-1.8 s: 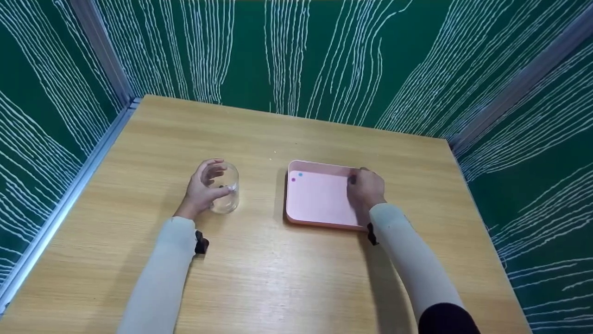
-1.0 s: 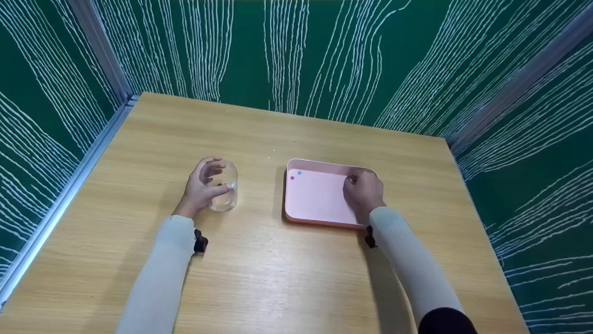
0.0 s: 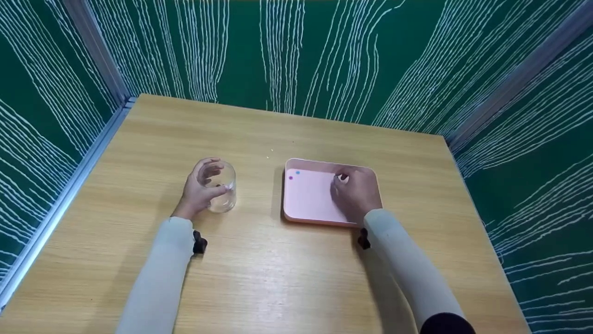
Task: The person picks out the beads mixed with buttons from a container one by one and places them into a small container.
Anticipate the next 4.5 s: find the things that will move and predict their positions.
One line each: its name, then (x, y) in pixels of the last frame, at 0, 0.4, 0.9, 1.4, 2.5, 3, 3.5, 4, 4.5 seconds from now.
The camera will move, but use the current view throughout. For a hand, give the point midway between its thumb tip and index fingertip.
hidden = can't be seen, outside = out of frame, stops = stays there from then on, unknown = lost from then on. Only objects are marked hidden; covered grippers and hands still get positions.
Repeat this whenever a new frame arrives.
green bead: hidden hidden (325, 171) (313, 171) (290, 175) (272, 180) (255, 181) (239, 181) (236, 180)
right hand: (346, 175) (344, 173) (335, 170) (324, 169) (303, 174) (284, 179) (267, 179) (251, 179) (249, 177)

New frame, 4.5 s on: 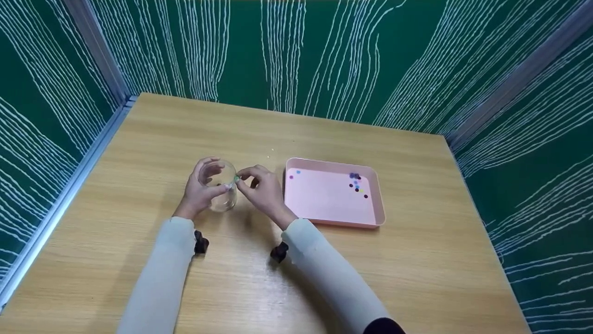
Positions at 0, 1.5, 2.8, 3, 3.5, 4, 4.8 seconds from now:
right hand: (250, 176) (243, 175) (249, 172) (253, 173) (266, 170) (274, 170) (288, 167)

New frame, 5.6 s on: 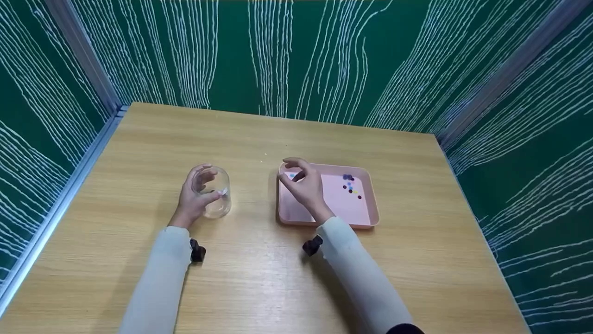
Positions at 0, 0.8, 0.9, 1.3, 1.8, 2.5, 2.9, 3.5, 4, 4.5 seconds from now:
right hand: (294, 166) (311, 165) (315, 165) (323, 166) (334, 166) (351, 166) (357, 168) (359, 177) stops

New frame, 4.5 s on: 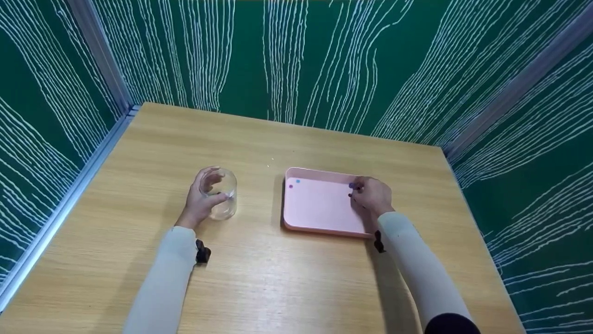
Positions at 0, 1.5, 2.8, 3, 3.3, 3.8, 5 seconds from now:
right hand: (365, 188) (368, 186) (367, 185) (368, 184) (367, 182) (363, 179) (349, 179)

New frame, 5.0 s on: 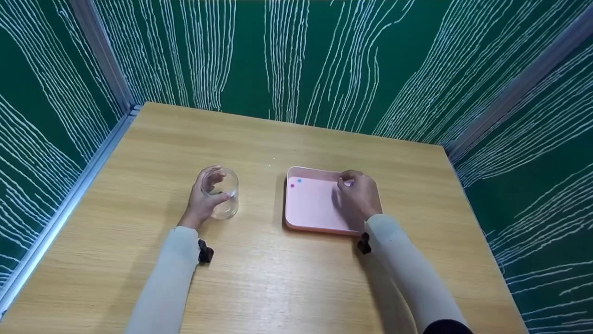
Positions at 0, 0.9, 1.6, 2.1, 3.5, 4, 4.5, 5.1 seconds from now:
gray bead: (339, 179) (335, 178) (327, 177) (318, 175) (290, 173) (266, 174) (244, 180) (235, 182)
right hand: (351, 178) (347, 177) (338, 175) (330, 174) (301, 171) (278, 171) (257, 178) (247, 180)

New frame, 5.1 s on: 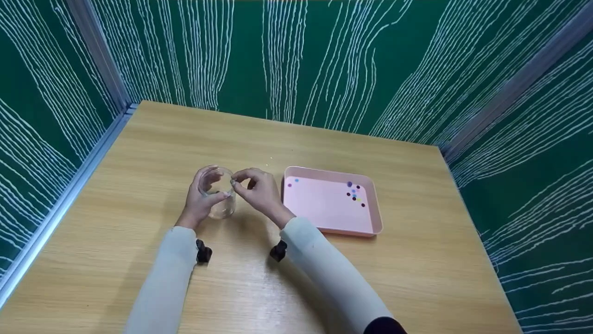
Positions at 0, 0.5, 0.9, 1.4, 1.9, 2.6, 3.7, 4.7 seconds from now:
right hand: (245, 179) (245, 178) (244, 178) (244, 178) (245, 178) (249, 176) (272, 175) (295, 174)

